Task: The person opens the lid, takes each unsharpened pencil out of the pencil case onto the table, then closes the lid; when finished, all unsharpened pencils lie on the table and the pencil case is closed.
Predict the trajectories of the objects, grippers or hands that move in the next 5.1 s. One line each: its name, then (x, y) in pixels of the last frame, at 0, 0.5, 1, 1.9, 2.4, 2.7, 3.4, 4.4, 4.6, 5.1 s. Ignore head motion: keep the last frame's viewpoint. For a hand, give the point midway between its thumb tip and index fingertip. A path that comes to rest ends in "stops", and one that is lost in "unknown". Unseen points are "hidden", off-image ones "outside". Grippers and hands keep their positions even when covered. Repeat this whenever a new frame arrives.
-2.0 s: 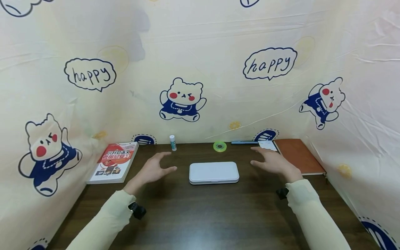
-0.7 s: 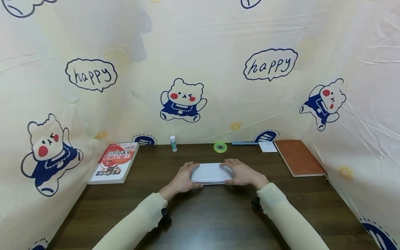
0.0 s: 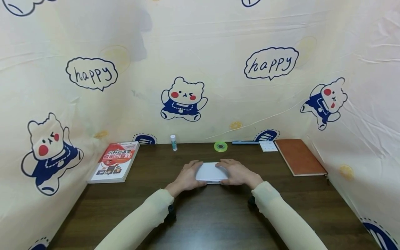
left hand: (198, 173) (198, 172) (198, 172) (198, 173) (199, 173) (198, 172) (190, 172) (188, 170) stops
right hand: (211, 174) (211, 174) (211, 174) (211, 174) (211, 173) (211, 173) (211, 167) (229, 154) (230, 162) (222, 171)

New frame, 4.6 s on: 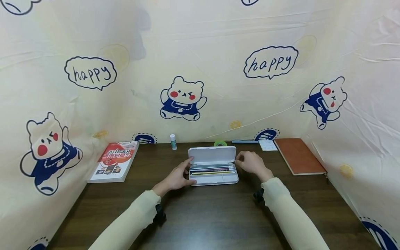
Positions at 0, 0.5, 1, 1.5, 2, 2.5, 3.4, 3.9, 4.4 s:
yellow pencil: (211, 172) (211, 172) (210, 173) (209, 173) (210, 173) (209, 172) (222, 166) (241, 163) (253, 165)
right hand: (230, 161) (222, 171) (220, 173) (219, 173) (218, 173) (219, 174) (233, 166) (251, 163) (262, 165)

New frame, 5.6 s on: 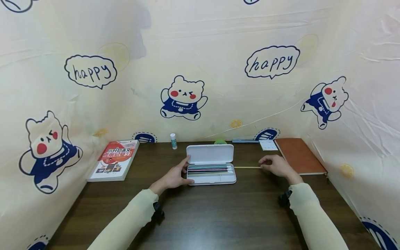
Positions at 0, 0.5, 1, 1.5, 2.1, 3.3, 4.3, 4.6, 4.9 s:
dark blue pencil: hidden hidden (210, 170) (209, 170) (209, 169) (230, 165) (254, 168) stops
right hand: (254, 165) (237, 167) (222, 171) (219, 172) (219, 174) (243, 165) (265, 170) stops

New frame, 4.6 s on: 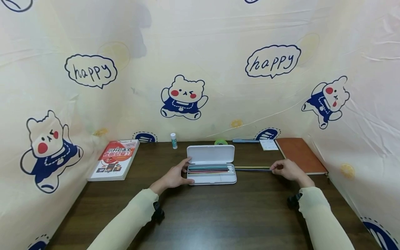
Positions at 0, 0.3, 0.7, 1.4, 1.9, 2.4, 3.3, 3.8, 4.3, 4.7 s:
yellow pencil: hidden hidden hidden hidden (210, 173) (210, 172) (210, 171) (216, 169) (229, 166) (244, 164)
right hand: (266, 171) (266, 171) (263, 169) (245, 165) (228, 169) (221, 173) (221, 172) (227, 168) (241, 166) (255, 165)

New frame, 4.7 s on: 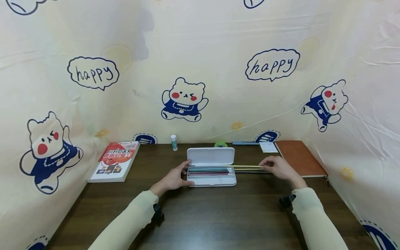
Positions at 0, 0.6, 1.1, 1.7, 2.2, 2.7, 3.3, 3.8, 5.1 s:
yellow pencil: (244, 166) (256, 169) (256, 174) stops
pink pencil: (210, 174) (210, 174) (210, 174) (210, 174) (210, 174) (210, 174) (210, 175) (210, 174) (221, 169)
right hand: (255, 167) (269, 171) (268, 175) (264, 174) (251, 169) (231, 169) (220, 176) (220, 177) (233, 169)

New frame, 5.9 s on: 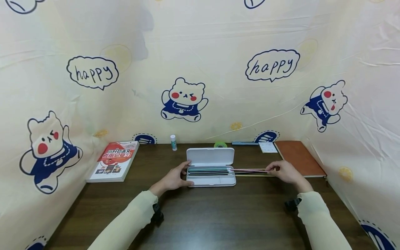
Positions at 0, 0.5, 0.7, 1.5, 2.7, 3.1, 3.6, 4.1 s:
pink pencil: (249, 170) (256, 178) stops
right hand: (261, 172) (267, 179) (266, 179) (257, 173) (220, 175) (220, 176) (219, 172) (219, 176)

